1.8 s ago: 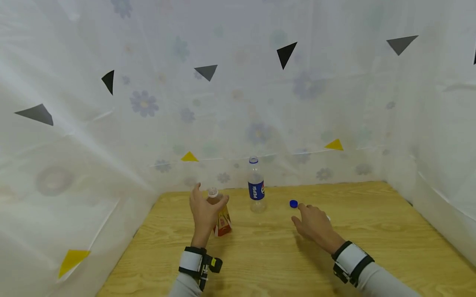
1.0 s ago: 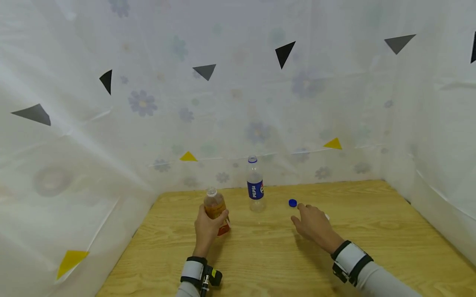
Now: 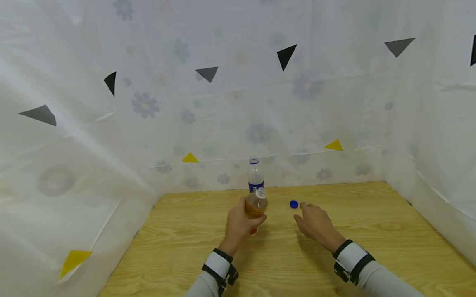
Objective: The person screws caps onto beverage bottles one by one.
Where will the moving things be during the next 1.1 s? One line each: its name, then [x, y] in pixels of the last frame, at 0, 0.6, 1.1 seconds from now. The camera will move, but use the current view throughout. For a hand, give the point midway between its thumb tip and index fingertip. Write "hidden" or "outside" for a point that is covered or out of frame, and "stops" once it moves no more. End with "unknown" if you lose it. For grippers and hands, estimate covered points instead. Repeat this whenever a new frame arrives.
left hand: [261, 208] [269, 215] [267, 215]
right hand: [300, 213] [313, 211] [318, 217]

